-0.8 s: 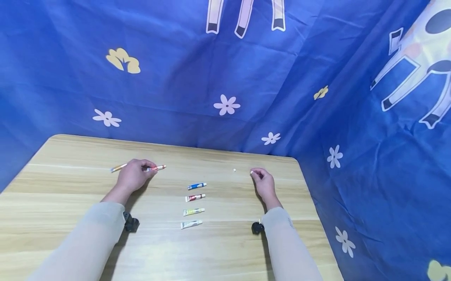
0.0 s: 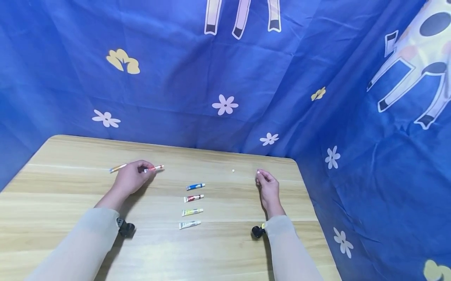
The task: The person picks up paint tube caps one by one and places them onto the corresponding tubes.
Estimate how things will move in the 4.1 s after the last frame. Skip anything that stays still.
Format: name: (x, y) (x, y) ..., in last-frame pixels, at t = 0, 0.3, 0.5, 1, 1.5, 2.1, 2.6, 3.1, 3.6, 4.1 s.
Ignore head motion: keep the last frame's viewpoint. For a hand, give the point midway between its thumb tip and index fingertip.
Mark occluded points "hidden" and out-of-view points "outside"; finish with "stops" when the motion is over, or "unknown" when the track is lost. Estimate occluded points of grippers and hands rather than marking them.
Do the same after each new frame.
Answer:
bright red paint tube: (154, 169) (150, 169) (150, 172) (150, 177) (160, 184) (170, 192) (181, 197) (187, 199) stops
small white tube cap: (258, 172) (258, 173) (255, 174) (247, 177) (235, 180) (220, 190) (206, 195) (199, 197) stops
left hand: (141, 171) (138, 171) (137, 173) (136, 178) (146, 186) (156, 194) (166, 199) (172, 202) stops
right hand: (246, 172) (244, 173) (242, 174) (234, 177) (223, 182) (208, 191) (193, 197) (186, 199) stops

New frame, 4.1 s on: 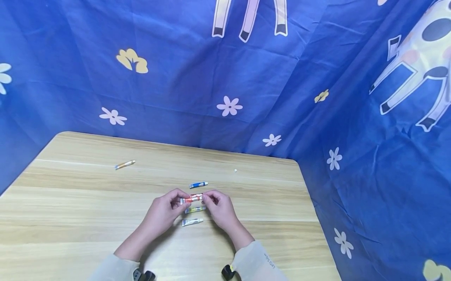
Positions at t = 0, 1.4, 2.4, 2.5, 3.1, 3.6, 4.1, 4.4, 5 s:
bright red paint tube: (191, 200) (192, 199) (193, 200) (193, 200) (194, 203) (195, 203) (192, 211) (193, 223) (195, 234)
small white tube cap: (202, 199) (203, 198) (204, 199) (204, 199) (204, 202) (205, 202) (203, 209) (203, 221) (205, 233)
left hand: (177, 203) (178, 201) (180, 203) (180, 204) (181, 206) (181, 205) (178, 216) (179, 227) (181, 240)
right hand: (189, 198) (191, 200) (191, 200) (191, 200) (192, 203) (194, 204) (196, 199) (205, 189) (225, 171)

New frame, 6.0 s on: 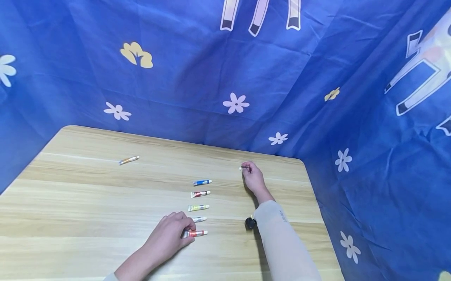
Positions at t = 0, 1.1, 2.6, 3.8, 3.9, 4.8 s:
small white tube cap: (240, 169) (240, 169) (240, 170) (247, 167) (247, 167) (256, 166)
left hand: (182, 238) (146, 185) (111, 159) stops
right hand: (231, 167) (228, 169) (227, 169) (234, 167) (235, 166) (243, 166)

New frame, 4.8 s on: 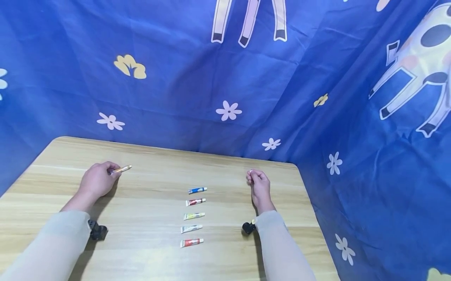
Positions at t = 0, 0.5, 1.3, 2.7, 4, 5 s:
orange-yellow paint tube: (121, 170) (127, 173) (145, 188) (182, 210) (186, 213) (188, 213)
small white tube cap: (250, 171) (253, 173) (243, 181) (196, 207) (199, 210) (200, 210)
left hand: (106, 171) (113, 174) (131, 191) (167, 212) (172, 216) (175, 216)
right hand: (238, 171) (240, 173) (230, 182) (183, 208) (187, 209) (186, 212)

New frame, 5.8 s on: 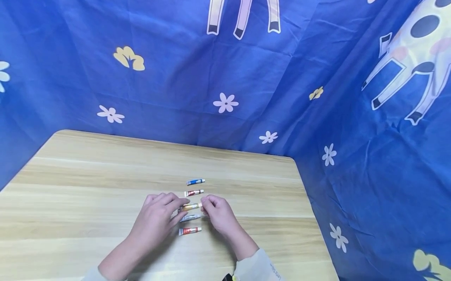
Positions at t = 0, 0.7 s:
orange-yellow paint tube: (190, 207) (191, 243)
small white tube cap: (200, 205) (201, 242)
left hand: (175, 210) (177, 245)

